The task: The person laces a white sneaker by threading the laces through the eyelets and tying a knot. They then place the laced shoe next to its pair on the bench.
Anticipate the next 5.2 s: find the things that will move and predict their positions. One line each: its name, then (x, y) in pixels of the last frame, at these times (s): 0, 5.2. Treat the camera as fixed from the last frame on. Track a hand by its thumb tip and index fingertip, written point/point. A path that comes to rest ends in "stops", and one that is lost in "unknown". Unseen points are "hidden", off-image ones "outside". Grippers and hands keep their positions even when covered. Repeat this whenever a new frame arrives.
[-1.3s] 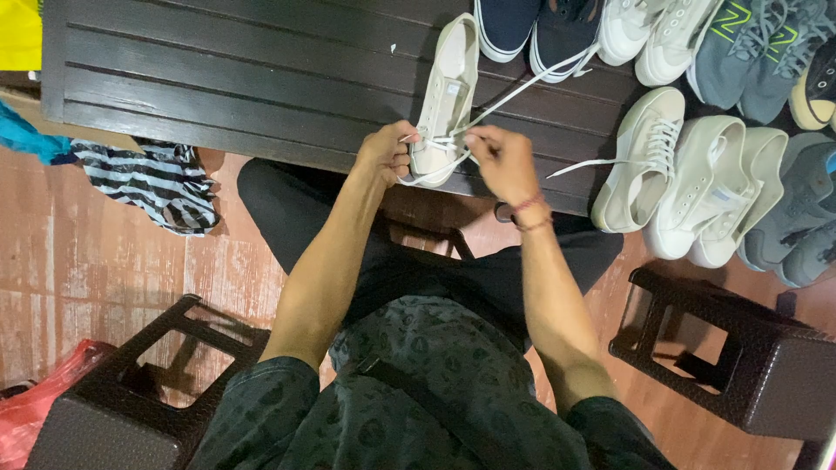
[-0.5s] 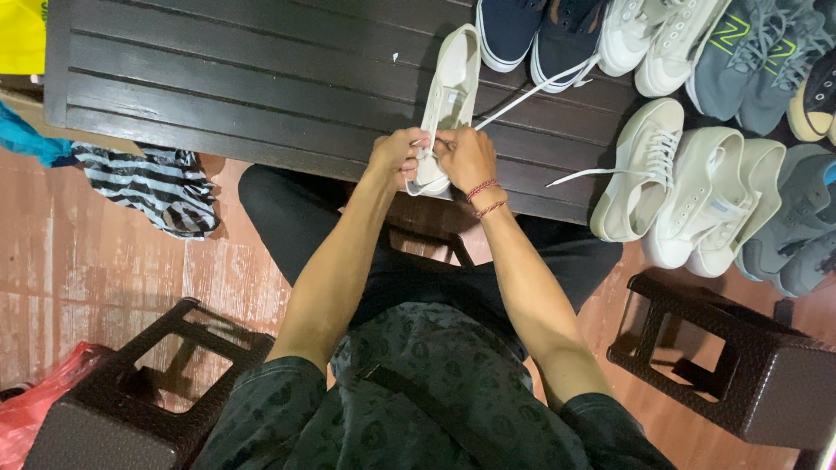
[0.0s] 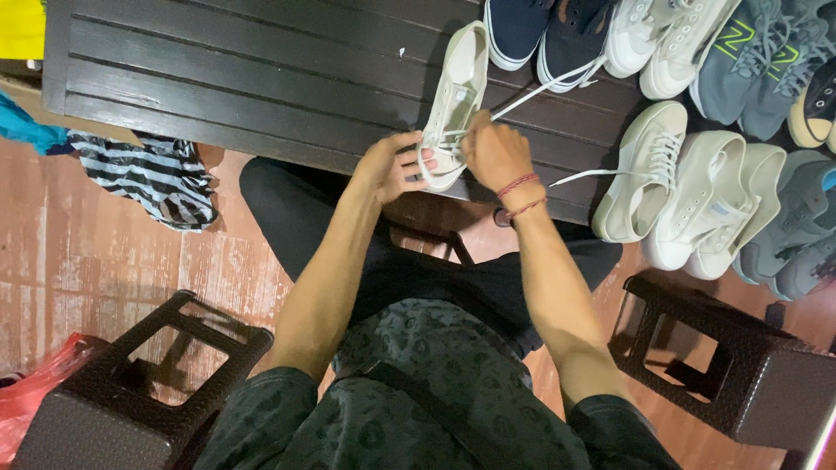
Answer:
left hand: (421, 135)/(420, 139) (431, 149)/(434, 148)

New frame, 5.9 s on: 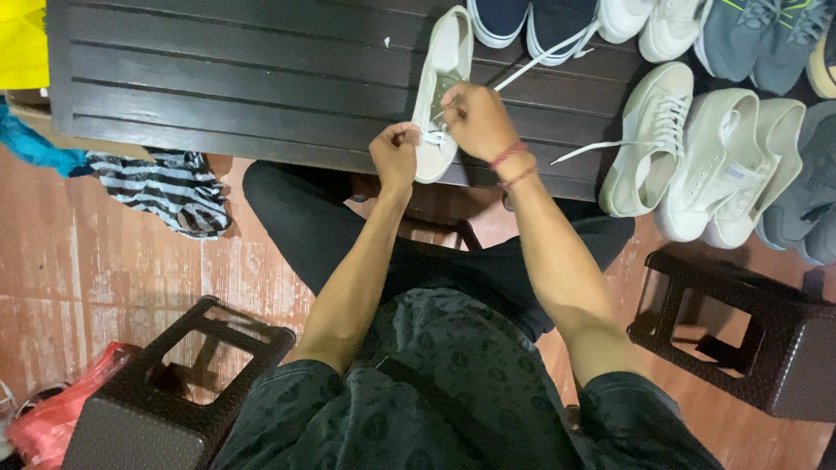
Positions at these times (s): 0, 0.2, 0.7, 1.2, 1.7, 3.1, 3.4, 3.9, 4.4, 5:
white canvas sneaker: (441, 89) (439, 89) (433, 93) (433, 94) (430, 96) (431, 97) (424, 102) (418, 119) stops
white shoelace: (438, 128) (428, 131) (430, 134) (434, 132) (440, 127) (467, 123) (488, 125) (536, 132) (502, 121) (513, 81)
left hand: (414, 130)/(417, 127) (415, 130)/(414, 122) (414, 134)/(414, 128) (424, 143)/(421, 129) (426, 150)/(419, 129) (448, 129)/(460, 107) (479, 133)/(478, 140) (480, 143)/(475, 149) (493, 138)/(486, 146) (497, 105)/(503, 111)
right hand: (454, 111)/(441, 104) (439, 132)/(446, 123) (441, 131)/(446, 132) (450, 130)/(458, 132) (455, 114)/(463, 108) (475, 127)/(478, 134) (503, 126)/(506, 137) (719, 118)/(696, 132) (598, 78)/(585, 90) (476, 109)/(478, 116)

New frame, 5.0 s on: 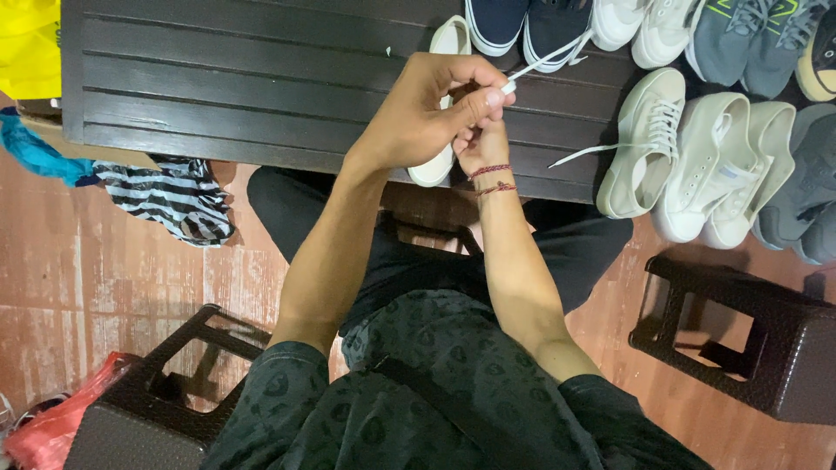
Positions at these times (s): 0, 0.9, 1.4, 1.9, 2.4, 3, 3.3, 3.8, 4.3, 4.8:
white canvas sneaker: (441, 102) (441, 102) (441, 102) (441, 102) (409, 94) (397, 108) (405, 105) (423, 99) (429, 95) (434, 95)
white shoelace: (515, 78) (547, 133) (466, 131) (450, 130) (438, 136) (439, 134) (441, 132) (439, 132) (437, 123) (443, 120)
left hand: (502, 92)/(508, 99) (582, 55)/(578, 71) unknown
right hand: (478, 110)/(480, 116) (788, 139)/(779, 123) outside (709, 47)/(683, 51) (446, 101)/(442, 99) (435, 102)/(436, 105) (440, 102)/(437, 107) (444, 80)/(450, 82) (455, 88)/(449, 87) (461, 113)/(468, 109)

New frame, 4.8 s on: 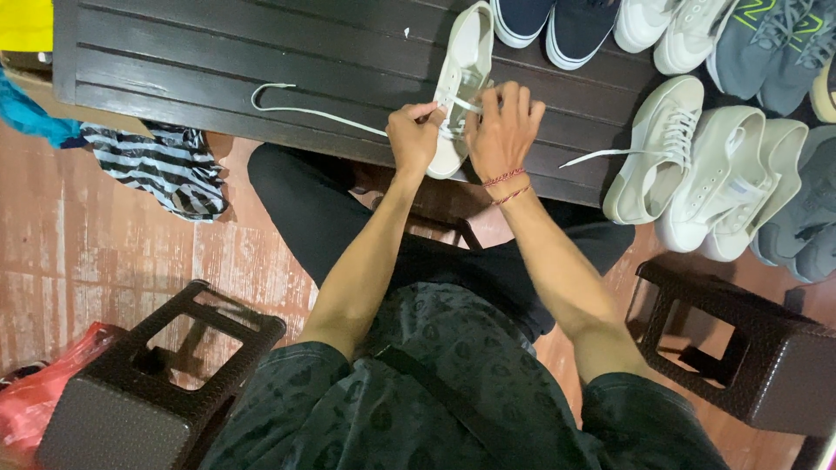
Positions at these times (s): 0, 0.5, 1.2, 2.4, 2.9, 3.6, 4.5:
white shoelace: (457, 112) (472, 105) (460, 102) (485, 137) (486, 134) (482, 155) (454, 126)
left hand: (443, 108)/(440, 102) (446, 108)/(444, 103) (445, 110)/(441, 104) (450, 127)/(452, 103) (449, 126)/(446, 110) (447, 132)/(445, 117) (454, 138)/(443, 109)
right hand: (477, 107)/(485, 103) (543, 71)/(549, 76) (458, 116)/(450, 113) (739, 285)/(740, 284) (732, 202)/(735, 216) (662, 168)/(668, 162) (463, 111)/(456, 119)

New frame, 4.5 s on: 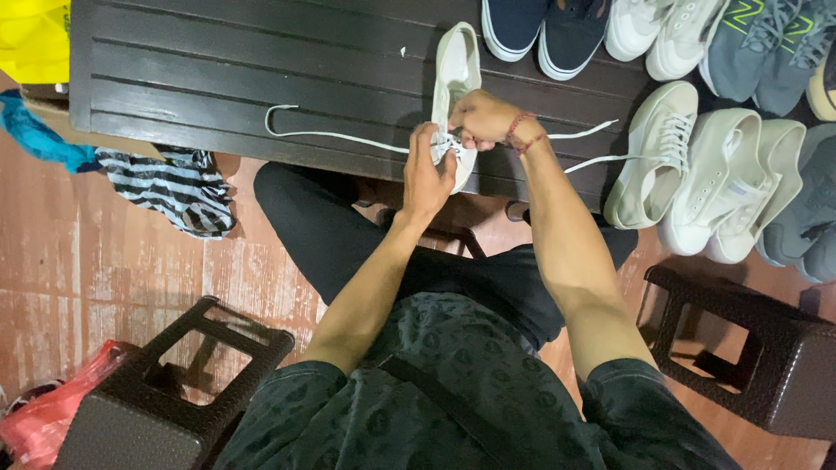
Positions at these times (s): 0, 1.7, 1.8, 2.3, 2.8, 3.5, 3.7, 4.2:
white canvas sneaker: (452, 97) (455, 106) (456, 109) (455, 99) (458, 102) (477, 103) (477, 103) (458, 108)
white shoelace: (451, 141) (436, 125) (436, 125) (432, 128) (450, 137) (484, 133) (536, 125) (509, 148)
left hand: (451, 152)/(439, 125) (447, 143)/(439, 129) (438, 137)/(434, 121) (406, 112)/(410, 102) (436, 163)/(428, 143) (490, 155)/(503, 144) (500, 142)/(511, 115) (451, 141)/(466, 141)
right hand: (459, 126)/(452, 134) (440, 37)/(443, 46) (447, 59)/(449, 66) (428, 161)/(425, 148) (458, 136)/(467, 142) (483, 121)/(474, 117) (592, 105)/(582, 98) outside/(835, 150)

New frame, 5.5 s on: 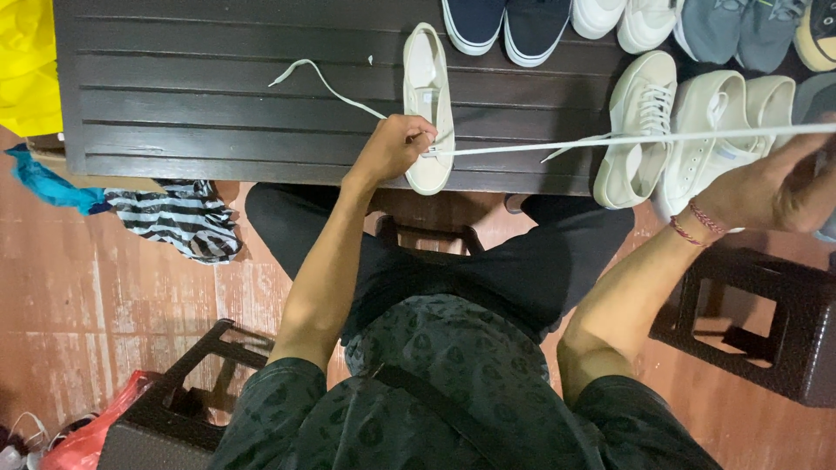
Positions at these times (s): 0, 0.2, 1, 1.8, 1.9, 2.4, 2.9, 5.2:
white shoelace: (470, 151) (464, 159) (452, 148) (446, 147) (439, 144) (428, 131) (402, 126) hidden
left hand: (427, 138)/(438, 140) (424, 134)/(431, 126) (433, 133)/(444, 131) (423, 122)/(425, 125) (415, 115)/(414, 122) (329, 88)/(338, 95) (210, 81)/(218, 97) (450, 172)/(402, 135)
right hand: (830, 131)/outside (786, 150)/(800, 143) (450, 130)/(452, 129) (453, 138)/(449, 135) (452, 141)/(451, 137) (514, 136)/(507, 124) (466, 142)/(469, 122) unknown

